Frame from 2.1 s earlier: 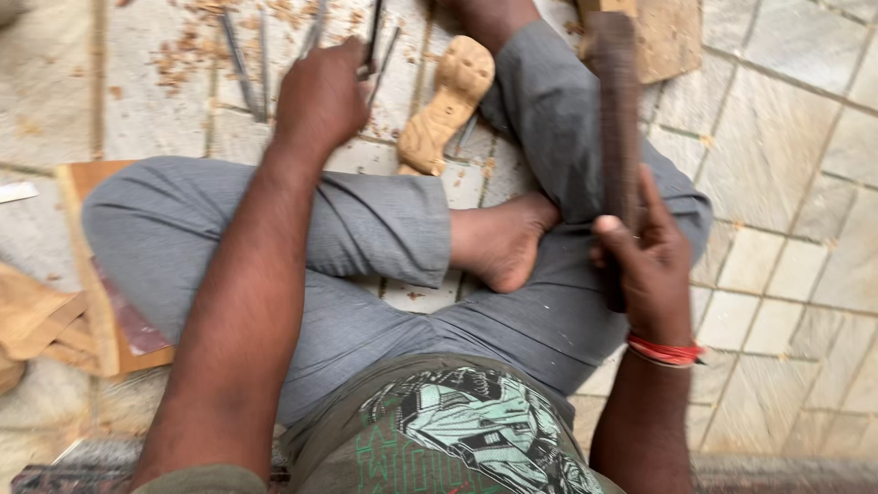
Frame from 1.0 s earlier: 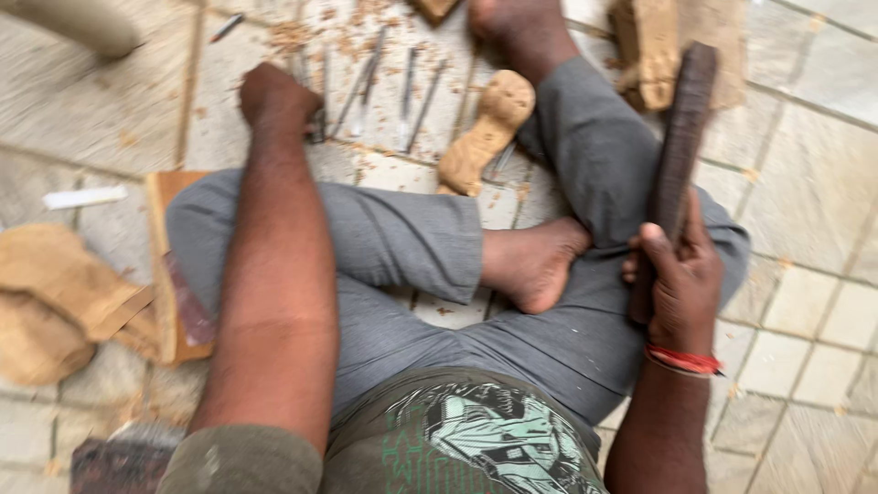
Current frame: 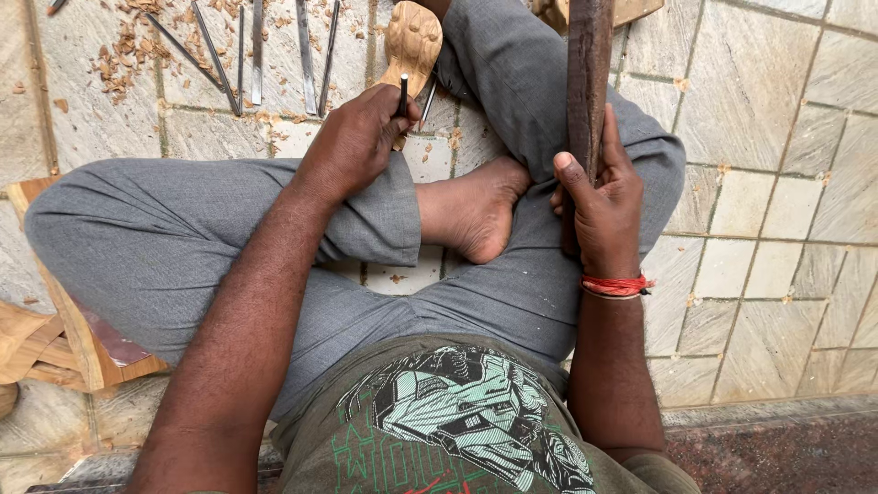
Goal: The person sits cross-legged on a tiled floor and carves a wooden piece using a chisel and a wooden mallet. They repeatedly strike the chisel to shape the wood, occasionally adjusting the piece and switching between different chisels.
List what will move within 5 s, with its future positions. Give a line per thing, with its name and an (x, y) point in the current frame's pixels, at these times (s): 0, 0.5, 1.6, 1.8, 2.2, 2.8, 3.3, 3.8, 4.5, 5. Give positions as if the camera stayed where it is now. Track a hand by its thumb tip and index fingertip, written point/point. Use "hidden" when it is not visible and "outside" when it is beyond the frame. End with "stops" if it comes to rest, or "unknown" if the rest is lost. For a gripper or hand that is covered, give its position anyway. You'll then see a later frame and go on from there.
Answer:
dark wooden mallet: (587, 103) (544, 106) (435, 102) (469, 99) (477, 101) (448, 89) (526, 109) (591, 124) (702, 103) (681, 99)
steel gouge with flared tip: (402, 99) (401, 102) (399, 118) (397, 116) (402, 119) (370, 101) (349, 103) (192, 6) (163, 73) (163, 73)
flat dark steel chisel: (306, 55) (306, 55) (306, 55) (306, 55) (306, 55) (306, 55) (306, 55) (306, 55) (306, 55) (375, 40)
left hand: (408, 120)/(406, 114) (405, 124)/(399, 110) (395, 129)/(396, 117) (397, 125)/(394, 116) (394, 131)/(393, 117) (384, 118)/(382, 108) (370, 106)/(368, 101) (242, 38)/(230, 19) (327, 65)/(299, 50) (385, 55)/(385, 44)
right hand: (556, 156)/(605, 104) (525, 179)/(571, 118) (462, 211)/(502, 143) (474, 218)/(528, 148) (472, 217)/(528, 150) (473, 202)/(516, 125) (516, 193)/(554, 136) (568, 203)/(609, 143) (651, 170)/(712, 129) (621, 171)/(688, 123)

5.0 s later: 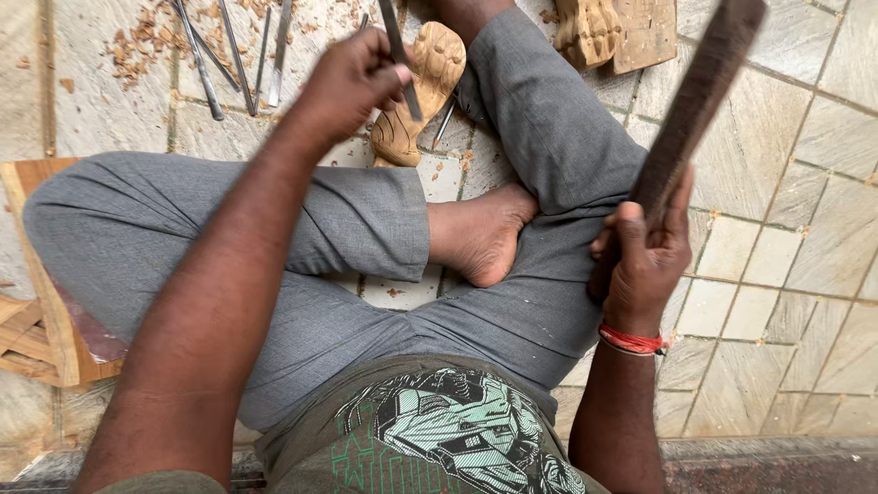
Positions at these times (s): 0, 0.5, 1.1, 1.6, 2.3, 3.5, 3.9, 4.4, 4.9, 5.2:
dark wooden mallet: (682, 144) (598, 84) (502, 61) (558, 53) (499, 67) (599, 146) (620, 145) (620, 145) (618, 140) (608, 131)
flat dark steel chisel: (401, 58) (408, 77) (416, 70) (423, 67) (422, 83) (437, 111) (262, 50) (327, 68) stops
wide flat steel chisel: (280, 51) (280, 51) (280, 51) (280, 51) (280, 51) (280, 51) (280, 51) (280, 51) (322, 35) (427, 104)
left hand: (405, 73)/(406, 62) (416, 95)/(401, 70) (419, 103)/(411, 71) (419, 110)/(413, 84) (425, 112)/(420, 91) (436, 135)/(428, 117) (268, 66)/(262, 60) (295, 62)/(270, 55) (345, 41)/(348, 28) (437, 132)/(442, 120)
right hand: (623, 205)/(686, 166) (560, 120)/(627, 21) (519, 113)/(538, 22) (525, 68)/outside (526, 146)/(543, 49) (580, 214)/(623, 160) (594, 207)/(632, 160) (594, 203)/(634, 156) (591, 203)/(635, 159) (580, 200)/(624, 152)

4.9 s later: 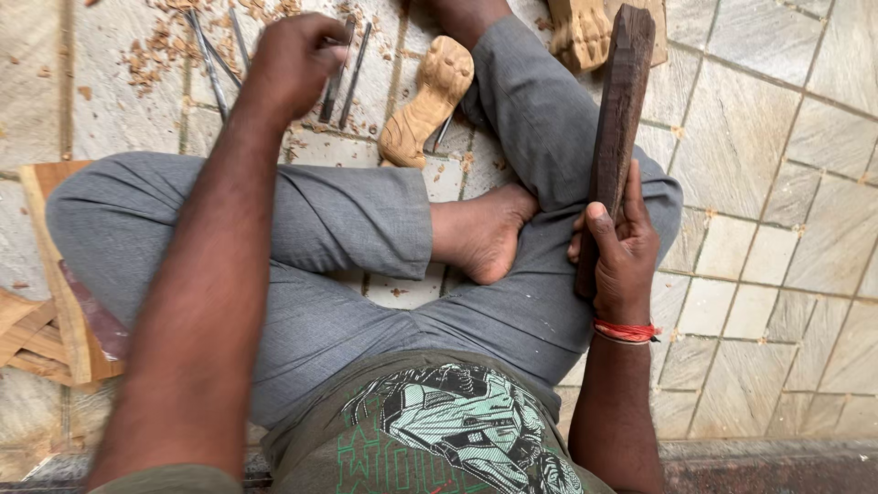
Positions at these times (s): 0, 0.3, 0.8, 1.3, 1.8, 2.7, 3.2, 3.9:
dark wooden mallet: (616, 144) (605, 136) (604, 141) (506, 135) (556, 131) (613, 128) (465, 153) (557, 137)
wide flat steel chisel: (329, 49) (442, 113) (447, 117) (451, 145) (449, 142) (447, 134) (427, 156) (430, 124)
left hand: (345, 51)/(348, 38) (438, 139)/(442, 128) (434, 146)/(436, 130) (411, 147)/(430, 139) (413, 150)/(429, 137) (409, 154)/(418, 139) (416, 149)/(423, 141) (418, 141)/(417, 128)
right hand: (590, 207)/(632, 163) (579, 204)/(622, 156) (575, 203)/(621, 155) (506, 251)/(565, 198) (527, 252)/(594, 195) (547, 251)/(629, 203) (496, 255)/(536, 195) (528, 248)/(592, 189)

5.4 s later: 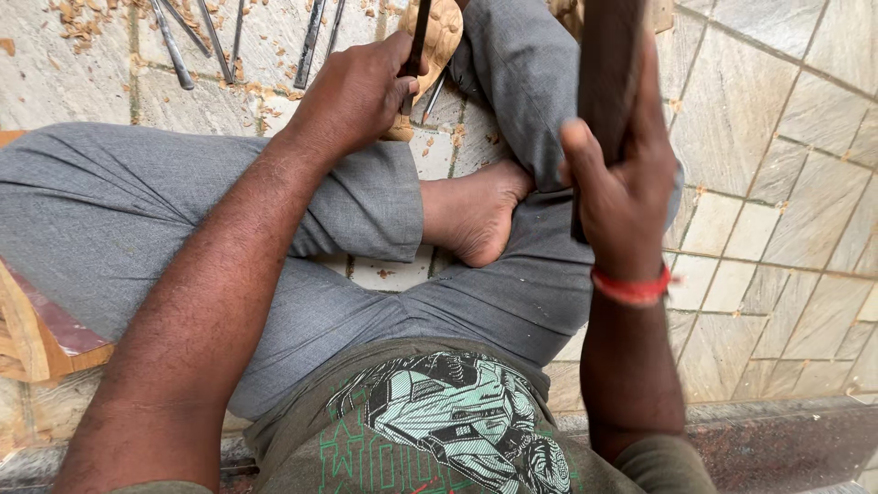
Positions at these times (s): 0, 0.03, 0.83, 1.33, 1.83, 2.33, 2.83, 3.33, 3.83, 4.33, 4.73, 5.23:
dark wooden mallet: (608, 82) (598, 75) (508, 43) (571, 59) (606, 106) (610, 101) (519, 103) (502, 106) (493, 101) (574, 91) (635, 130) (696, 164)
wide flat steel chisel: (417, 48) (416, 47) (417, 30) (421, 27) (445, 55) (459, 76) (464, 97) (465, 89) (465, 94) (468, 52) outside outside
left hand: (417, 86)/(412, 60) (416, 86)/(411, 59) (415, 95)/(406, 70) (418, 99)/(416, 86) (423, 100)/(418, 84) (419, 111)/(416, 97) (413, 116)/(421, 103) (401, 112)/(401, 94) (401, 116)/(399, 93) (399, 95)/(393, 82) (363, 46)/(347, 6) (267, 4)/outside
right hand: (555, 139)/(637, 52) (550, 127)/(635, 37) (528, 122)/(564, 17) (557, 138)/(615, 43) (578, 172)/(632, 105) (563, 187)/(649, 124) (518, 202)/(586, 144) (515, 207)/(583, 147) (511, 202)/(566, 136) (548, 197)/(619, 125) (605, 194)/(651, 134) (656, 204)/(675, 175)

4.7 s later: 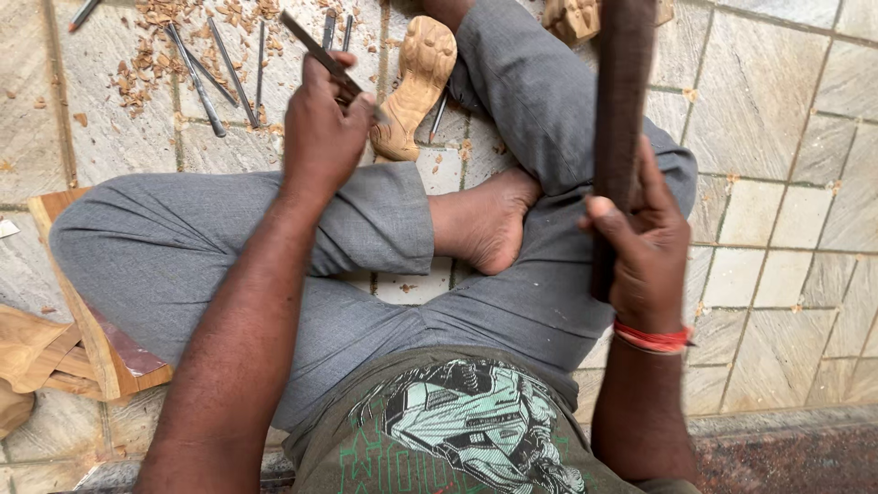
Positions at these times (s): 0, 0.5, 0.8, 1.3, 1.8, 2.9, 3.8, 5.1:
dark wooden mallet: (619, 137) (693, 163) (687, 161) (688, 168) (687, 168) (519, 67) (443, 45) (519, 78)
steel gouge with flared tip: (196, 80) (196, 80) (196, 80) (179, 81) (198, 76) stops
wide flat steel chisel: (329, 65) (239, 16) (292, 53) stops
narrow dark steel chisel: (347, 38) (347, 38) (347, 38) (347, 38) (337, 47) (358, 72) (369, 80) (396, 81)
left hand: (358, 89)/(340, 57) (277, 63)/(274, 51) (191, 44)/(170, 45) (198, 79)/(185, 92) (347, 83)/(324, 70) (385, 92)/(367, 71) (392, 95)/(372, 73) (407, 106)/(396, 78)
right hand: (594, 203)/(638, 139) (655, 207)/(674, 176) (655, 209)/(678, 175) (652, 211)/(683, 173) (647, 209)/(684, 166) (489, 126)/(556, 25) (472, 94)/(479, 26) (500, 128)/(528, 30)

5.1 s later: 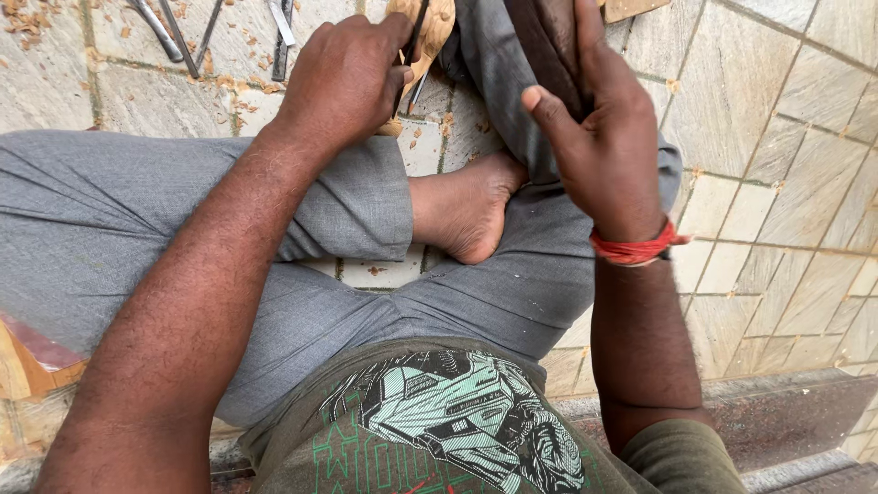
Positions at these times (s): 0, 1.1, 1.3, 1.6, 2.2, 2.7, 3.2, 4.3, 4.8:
dark wooden mallet: (551, 55) (527, 62) (619, 114) (672, 161) (688, 164) (687, 175) (702, 158) (701, 166) (704, 171)
carved wooden paw-shaped leg: (423, 52) (423, 52) (423, 52) (423, 52) (430, 46) (379, 38) (449, 119) (453, 151) (453, 151)
narrow dark steel chisel: (412, 44) (409, 77) (348, 44) (382, 98) (396, 110) (385, 130) (418, 102) (379, 123) (405, 74)
left hand: (409, 74)/(399, 40) (406, 99)/(403, 85) (358, 76)/(353, 60) (368, 109)/(376, 96) (374, 130)/(409, 130) (377, 115)/(376, 110) (424, 116)/(397, 105) (384, 123)/(385, 85) (411, 92)/(410, 77)
right hand: (522, 107)/(571, 1) (551, 161)/(592, 58) (597, 177)/(648, 96) (642, 208)/(680, 156) (653, 202)/(697, 156) (661, 214)/(705, 168) (668, 209)/(710, 159) (657, 223)/(706, 189) (666, 210)/(703, 177)

